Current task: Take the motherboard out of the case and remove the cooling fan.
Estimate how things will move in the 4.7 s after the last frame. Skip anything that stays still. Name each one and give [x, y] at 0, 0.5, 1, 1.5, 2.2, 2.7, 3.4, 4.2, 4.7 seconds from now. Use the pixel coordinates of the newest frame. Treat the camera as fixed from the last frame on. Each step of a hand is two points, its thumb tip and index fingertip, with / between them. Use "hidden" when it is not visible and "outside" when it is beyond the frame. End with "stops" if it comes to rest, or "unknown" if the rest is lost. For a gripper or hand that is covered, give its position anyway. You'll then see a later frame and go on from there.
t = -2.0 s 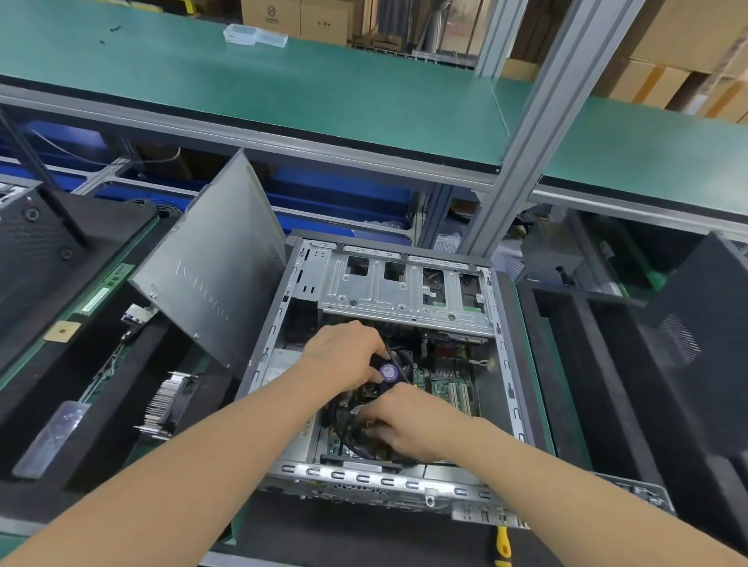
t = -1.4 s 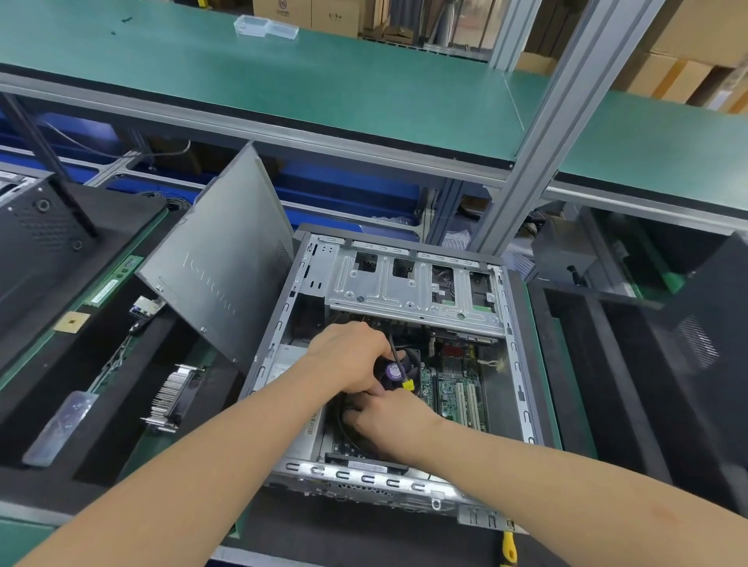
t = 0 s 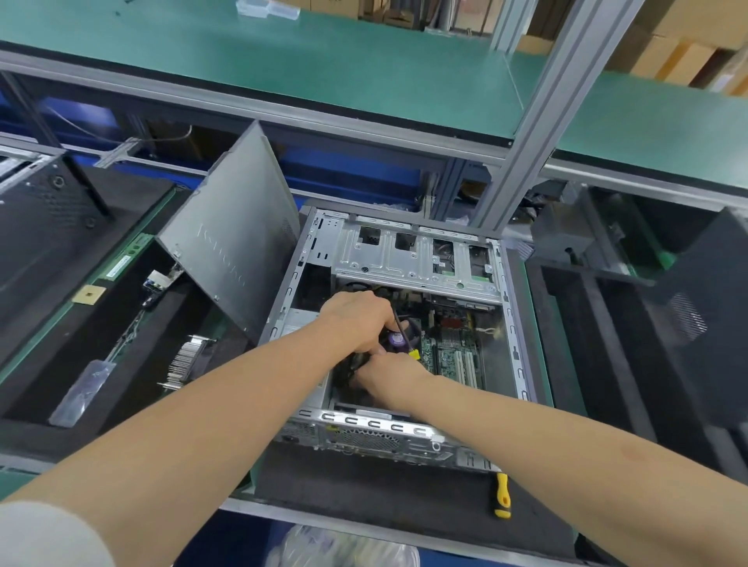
green motherboard with cooling fan: [415, 364] [420, 369] [415, 365] [410, 365] [409, 366] [387, 365] [284, 345] [189, 323] [179, 324]
black cable bundle with yellow connector: [403, 337] [406, 315] [372, 324] [387, 301] [400, 295] [376, 310] [260, 292] [157, 287] [141, 281]
left hand: [394, 352]/[398, 323] [391, 328]/[406, 309] [374, 342]/[366, 325] [343, 332]/[345, 320] [365, 317]/[377, 299] [342, 320]/[345, 338] [240, 310]/[226, 315] [138, 291]/[135, 292] [123, 303]/[126, 300]
right hand: [374, 377]/[361, 379] [385, 383]/[376, 368] [373, 336]/[378, 325] [388, 363]/[374, 309] [380, 370]/[406, 323] [392, 372]/[343, 325] [284, 354]/[242, 304] [204, 341]/[150, 290] [182, 336]/[140, 290]

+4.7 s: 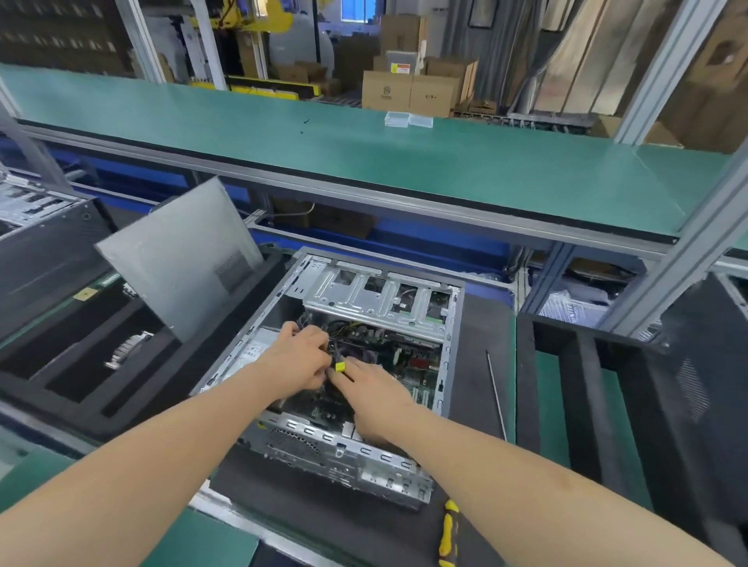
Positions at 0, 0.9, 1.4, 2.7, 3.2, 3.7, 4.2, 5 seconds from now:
green motherboard with cooling fan: [360, 397] [369, 395] [368, 382] [362, 378] stops
black cable bundle with yellow connector: [334, 355] [329, 346] [332, 332] [311, 332] [325, 337] [324, 333] [317, 333] [319, 329]
left hand: [322, 375]/[319, 371] [303, 370]/[328, 341] [301, 375]/[338, 327] [297, 358]/[332, 316] [310, 350]/[337, 333] [308, 336]/[337, 330] [300, 324]/[315, 338] [305, 340]/[288, 344]
right hand: [361, 410]/[331, 363] [363, 410]/[324, 382] [373, 364]/[326, 350] [385, 381]/[325, 342] [387, 380]/[322, 343] [385, 376]/[323, 345] [382, 371]/[322, 346] [378, 375]/[319, 341]

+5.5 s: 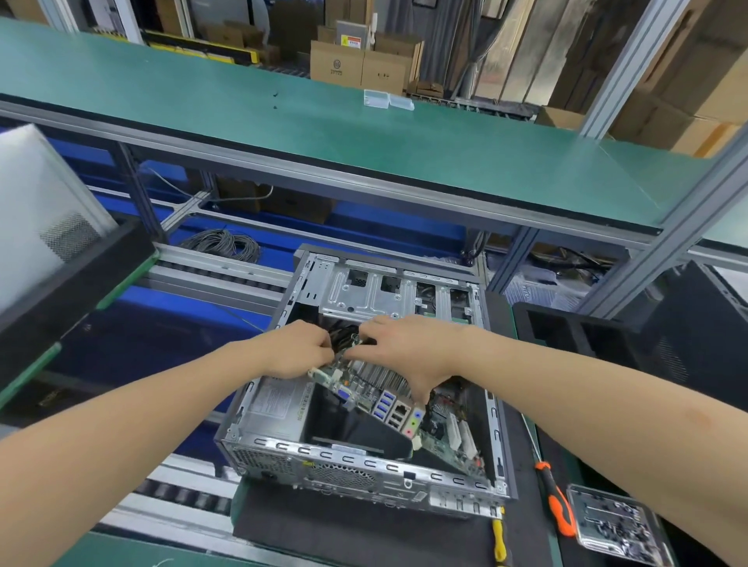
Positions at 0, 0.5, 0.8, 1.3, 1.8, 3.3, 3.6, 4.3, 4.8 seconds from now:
green motherboard with cooling fan: [400, 392] [397, 393] [399, 387] [399, 401] [401, 395] [386, 399] [359, 383] [383, 385] [378, 387]
left hand: [331, 353]/[326, 363] [327, 339]/[318, 353] [332, 325]/[343, 334] [338, 317]/[358, 281] [339, 320]/[348, 297] [330, 315]/[334, 299] [297, 311]/[300, 285] [326, 311]/[330, 305] [319, 314]/[325, 310]
right hand: [418, 403]/[347, 345] [415, 415]/[344, 345] [420, 407]/[340, 334] [437, 399]/[340, 354] [408, 396]/[346, 375] [476, 319]/[471, 321] [465, 359]/[456, 351] [462, 369]/[473, 354] [464, 370]/[473, 370]

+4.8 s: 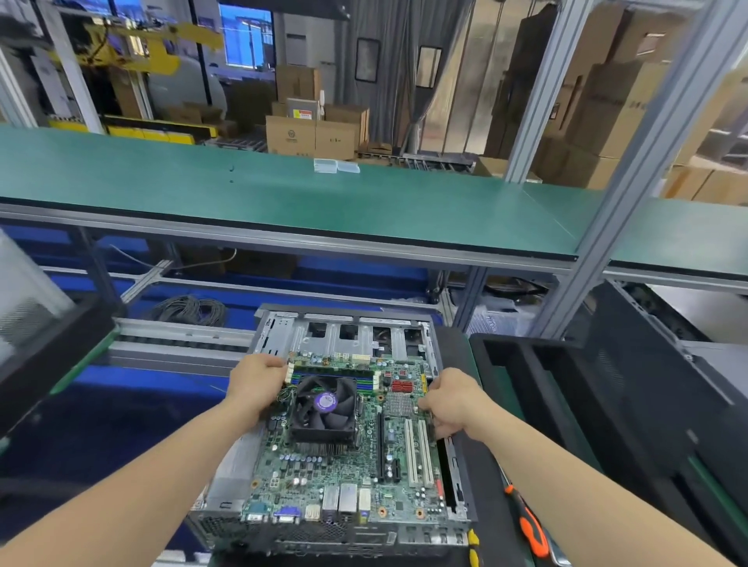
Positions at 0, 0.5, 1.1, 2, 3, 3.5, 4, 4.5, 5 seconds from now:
green motherboard with cooling fan: [349, 435] [352, 435] [352, 435] [352, 435] [366, 401] [358, 528] [368, 516] [371, 523] [371, 523]
open metal computer case: [339, 428] [339, 428] [347, 408] [386, 344] stops
yellow-handled screwdriver: [473, 545] [473, 545] [473, 545] [473, 545] [473, 545] [473, 545] [473, 545] [469, 533] [431, 494]
left hand: [280, 369]/[286, 363] [266, 350]/[262, 343] [260, 359]/[261, 352] [322, 297]/[325, 293] [296, 370]/[307, 354] [250, 504]/[263, 496] [292, 490]/[307, 485] [373, 467]/[373, 467] [363, 463]/[373, 474]
right hand: [421, 403]/[429, 402] [439, 387]/[456, 376] [437, 372]/[437, 358] [435, 314]/[441, 286] [323, 420]/[328, 333] outside/[310, 473] [324, 550]/[329, 460] [464, 536]/[484, 532] [424, 493]/[446, 523]

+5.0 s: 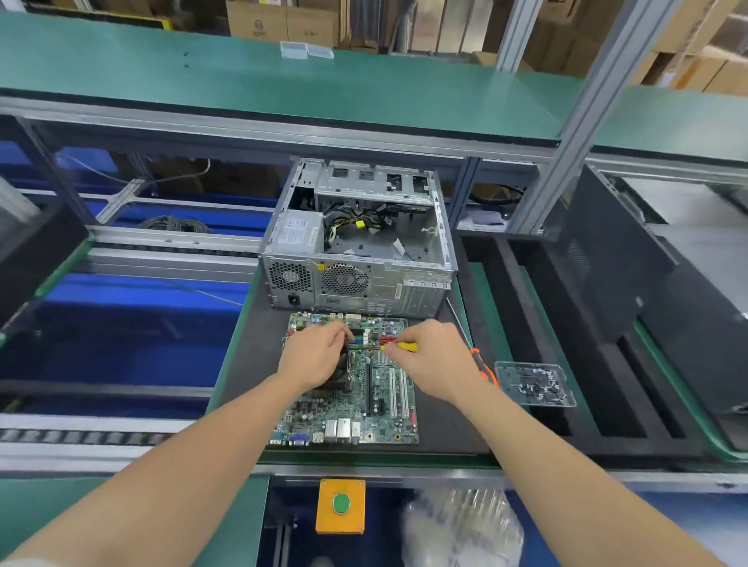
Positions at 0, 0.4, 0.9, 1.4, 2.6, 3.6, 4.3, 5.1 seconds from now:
yellow-handled screwdriver: [397, 346] [392, 329] [386, 330] [356, 323] [365, 325] [364, 325] [362, 328] [367, 321]
left hand: [339, 329]/[349, 339] [335, 334]/[350, 343] [336, 331]/[350, 342] [337, 333]/[349, 344] [353, 336]/[359, 346] [356, 336]/[365, 343] [353, 337]/[362, 343] [354, 334]/[366, 335]
right hand: [389, 341]/[408, 364] [385, 334]/[397, 347] [382, 334]/[393, 340] [363, 317]/[359, 317] [351, 332]/[375, 308] [353, 324]/[369, 316] [348, 329]/[364, 322] [351, 323]/[377, 320]

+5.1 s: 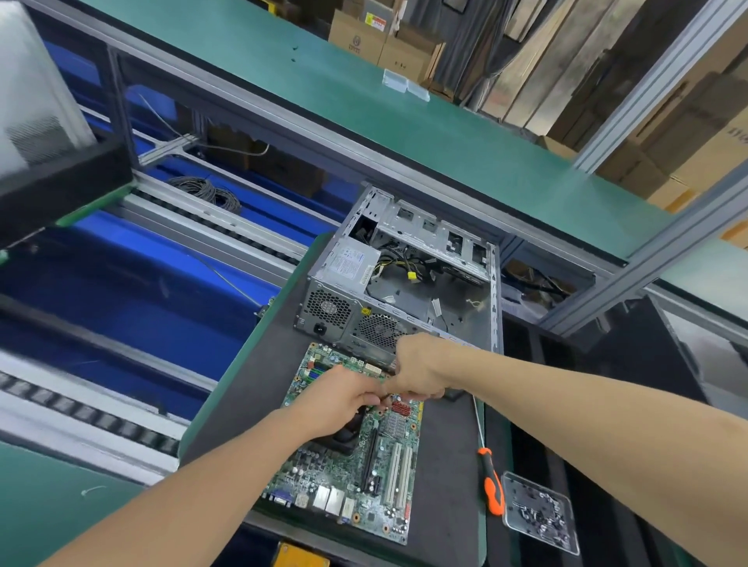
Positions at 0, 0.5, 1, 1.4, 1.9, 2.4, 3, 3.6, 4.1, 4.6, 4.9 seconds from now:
left hand: [375, 395]/[387, 400] [375, 395]/[380, 409] [376, 398]/[390, 405] [374, 398]/[378, 412] [377, 397]/[388, 404] [369, 396]/[376, 407] [379, 401]/[381, 409] [380, 400]/[380, 409] [379, 400]/[374, 413] stops
right hand: [383, 388]/[414, 397] [376, 396]/[398, 385] [377, 383]/[415, 383] [386, 401]/[387, 381] [383, 383]/[418, 391] [368, 380]/[409, 382] [401, 387]/[405, 390] [389, 379]/[402, 378] [388, 378]/[406, 400] [401, 387]/[397, 384] [385, 385]/[397, 403]

